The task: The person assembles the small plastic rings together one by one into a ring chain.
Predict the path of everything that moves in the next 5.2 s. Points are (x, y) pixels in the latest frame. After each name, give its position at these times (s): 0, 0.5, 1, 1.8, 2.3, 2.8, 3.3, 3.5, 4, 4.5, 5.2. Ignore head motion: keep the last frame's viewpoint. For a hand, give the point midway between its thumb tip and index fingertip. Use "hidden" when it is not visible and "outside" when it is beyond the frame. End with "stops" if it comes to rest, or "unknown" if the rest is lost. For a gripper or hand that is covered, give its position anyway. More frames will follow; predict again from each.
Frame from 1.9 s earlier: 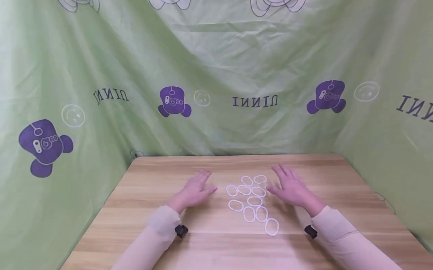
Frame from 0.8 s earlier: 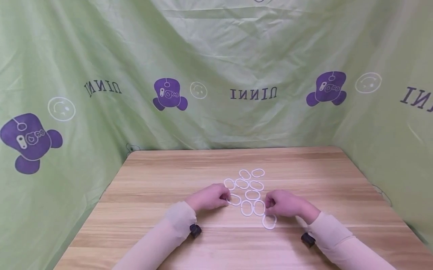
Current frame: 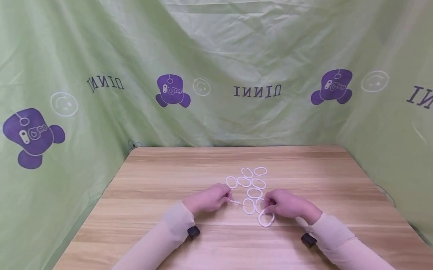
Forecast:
white plastic ring: (235, 202) (229, 221) (235, 213) (237, 210) (247, 207) (244, 209) (236, 201) (236, 201) (233, 200) (232, 201) (233, 204)
white plastic ring: (266, 218) (258, 212) (245, 198) (241, 203) (237, 199) (237, 199) (233, 193) (233, 193) (233, 191) (232, 192) (234, 195)
white plastic ring: (261, 205) (261, 205) (261, 205) (261, 205) (261, 205) (261, 205) (261, 205) (261, 205) (261, 209) (261, 200) (242, 200)
left hand: (230, 202) (235, 213) (233, 211) (235, 207) (232, 196) (232, 198) (228, 192) (228, 192) (227, 190) (227, 190) (230, 193)
right hand: (266, 212) (259, 208) (251, 200) (246, 203) (244, 201) (243, 199) (258, 196) (261, 200) (261, 201) (259, 198) (247, 194)

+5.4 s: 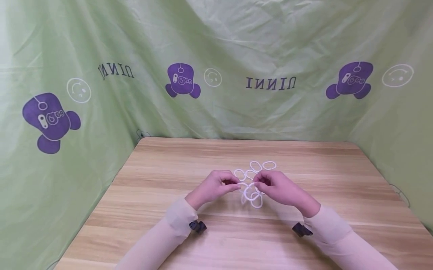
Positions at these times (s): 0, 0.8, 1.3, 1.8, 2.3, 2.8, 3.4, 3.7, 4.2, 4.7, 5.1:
white plastic ring: (244, 198) (246, 204) (240, 200) (240, 200) (239, 200) (246, 205) (248, 206) (249, 207) (242, 202) stops
white plastic ring: (244, 188) (247, 192) (241, 189) (238, 191) (238, 191) (245, 196) (247, 198) (248, 197) (241, 195) (244, 197) (244, 198)
white plastic ring: (252, 192) (249, 182) (243, 179) (243, 183) (243, 183) (244, 187) (248, 191) (247, 190) (240, 188) stops
white plastic ring: (256, 200) (256, 200) (256, 200) (257, 200) (255, 196) (250, 190) (249, 186) (248, 183) stops
right hand: (256, 186) (254, 178) (255, 187) (255, 198) (257, 190) (251, 184) (251, 182) (251, 178) (250, 176) (267, 183) (271, 186)

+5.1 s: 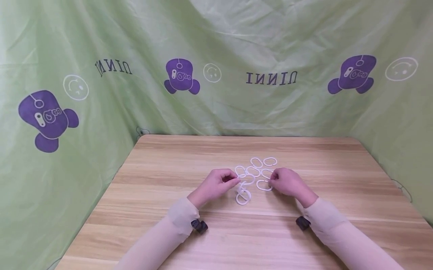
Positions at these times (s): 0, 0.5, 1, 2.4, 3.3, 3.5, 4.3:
white plastic ring: (247, 179) (247, 180) (245, 184) (244, 189) hidden hidden hidden
white plastic ring: (265, 185) (264, 193) (256, 197) (250, 181) (246, 178) (246, 179) (245, 184)
white plastic ring: (267, 173) (267, 173) (267, 173) (267, 173) (267, 173) (267, 173) (275, 184)
right hand: (271, 183) (270, 189) (259, 191) (253, 176) (266, 163) (271, 164) (276, 180)

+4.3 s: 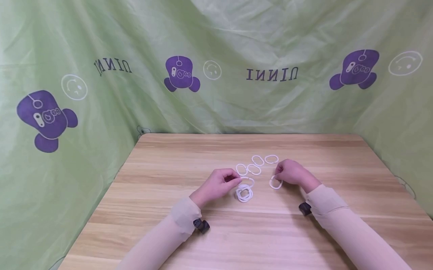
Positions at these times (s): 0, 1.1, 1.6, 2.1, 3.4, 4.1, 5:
white plastic ring: (276, 181) (257, 188) (256, 186) (252, 182) (249, 181) (248, 184) (249, 185)
white plastic ring: (271, 159) (271, 159) (271, 159) (271, 159) (271, 159) (270, 159) (267, 175)
right hand: (277, 177) (259, 181) (257, 180) (256, 176) (275, 157) (276, 165) (271, 168)

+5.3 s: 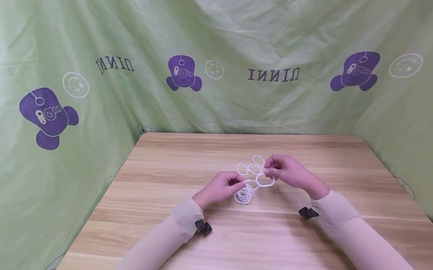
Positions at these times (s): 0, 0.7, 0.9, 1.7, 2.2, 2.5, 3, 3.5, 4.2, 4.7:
white plastic ring: (265, 179) (260, 192) (260, 192) (254, 184) (251, 180) (252, 181) (250, 183) (250, 183) (251, 181) (251, 187)
white plastic ring: (254, 170) (254, 170) (254, 170) (254, 170) (254, 170) (254, 170) (253, 169) (257, 183) (263, 192) (260, 184)
right hand: (266, 172) (256, 182) (255, 182) (252, 173) (252, 168) (252, 164) (250, 168) (259, 177) (262, 185) (259, 179)

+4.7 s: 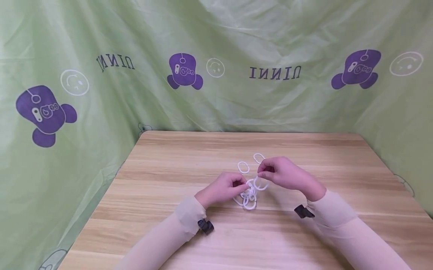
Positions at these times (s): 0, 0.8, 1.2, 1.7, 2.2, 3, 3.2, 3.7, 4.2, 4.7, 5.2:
white plastic ring: (261, 182) (253, 177) (250, 172) (250, 174) (251, 176) (250, 176) (251, 177) stops
white plastic ring: (244, 167) (244, 167) (244, 167) (244, 167) (244, 167) (261, 178) (262, 179) (266, 182) (262, 183) (260, 181) (262, 180)
left hand: (248, 189) (249, 186) (245, 179) (243, 174) (243, 176) (244, 176) (244, 177) (244, 177) (245, 178) stops
right hand: (260, 177) (254, 171) (253, 168) (255, 167) (250, 170) (263, 175) (266, 176) (269, 177) (262, 178) (261, 172) (261, 171)

